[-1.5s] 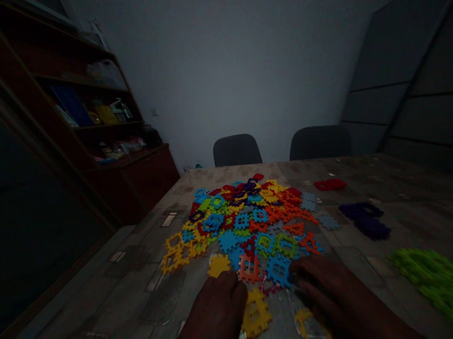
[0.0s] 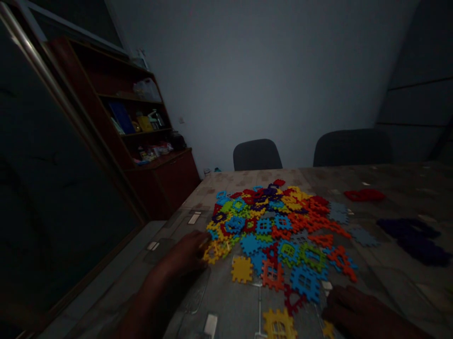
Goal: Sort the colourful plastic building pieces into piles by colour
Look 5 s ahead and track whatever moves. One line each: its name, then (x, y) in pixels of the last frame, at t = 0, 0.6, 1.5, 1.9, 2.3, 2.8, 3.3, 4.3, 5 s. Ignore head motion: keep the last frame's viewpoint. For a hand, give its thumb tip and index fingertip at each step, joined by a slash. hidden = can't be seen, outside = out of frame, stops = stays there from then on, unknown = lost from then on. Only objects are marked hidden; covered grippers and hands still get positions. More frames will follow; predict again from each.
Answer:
yellow open square frame piece: (213, 251) (252, 261) (277, 286) (272, 292) (297, 320) (304, 333) (322, 334) (350, 335) outside
left hand: (202, 265)/(213, 241) (240, 278)/(254, 244) (268, 293)/(276, 263) (266, 282)/(278, 274) (289, 325)/(294, 316) outside/(304, 334) outside/(297, 322) outside/(288, 328) outside/(296, 338)

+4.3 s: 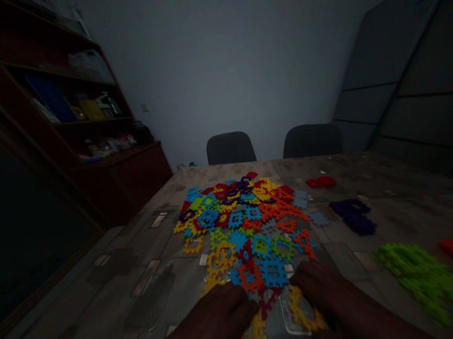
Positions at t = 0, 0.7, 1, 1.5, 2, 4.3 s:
yellow open square frame piece: (306, 309) (317, 319) stops
yellow cut-out square piece: (222, 256) (222, 256) (222, 256) (222, 256) (225, 254) (218, 271)
left hand: (258, 334)/(255, 317) outside/(262, 324) outside/(261, 322) outside/(261, 315) (223, 264)/(229, 253) (213, 283)/(213, 270)
right hand: outside/(286, 281) (338, 330)/(294, 302) outside/(292, 295) (331, 338)/(298, 281) (323, 325)/(299, 277) unknown

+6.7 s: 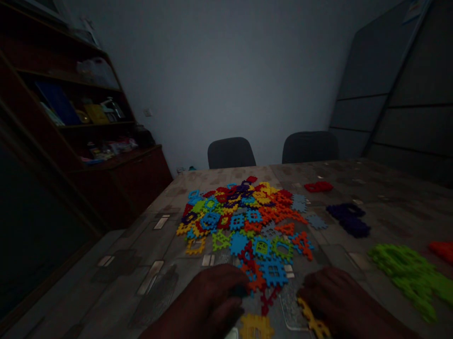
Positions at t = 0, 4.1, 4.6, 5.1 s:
yellow round-hole square piece: (195, 246) (207, 245) (230, 257) (274, 278)
left hand: (238, 302)/(251, 288) (204, 254)/(195, 258) unknown

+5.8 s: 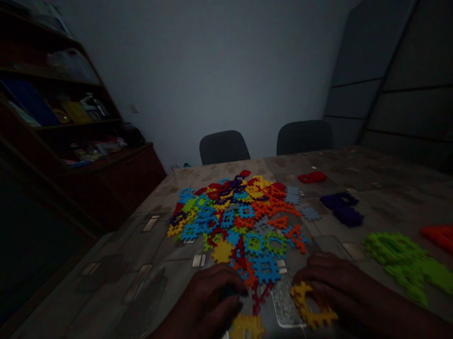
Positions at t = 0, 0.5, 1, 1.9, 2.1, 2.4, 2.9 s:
yellow window-grid square piece: (246, 328) (246, 328) (246, 328) (246, 328) (246, 328) (252, 332) (258, 329)
yellow round-hole square piece: (311, 301) (329, 296) (311, 312) stops
left hand: (239, 296)/(247, 297) (238, 303)/(248, 303) (237, 302)/(247, 303) (239, 306)/(249, 305) (241, 316)/(249, 302) outside/(260, 312) outside/(263, 297)
right hand: (308, 287)/(294, 284) (327, 272)/(321, 274) (332, 279)/(331, 281) (331, 327)/(285, 277) stops

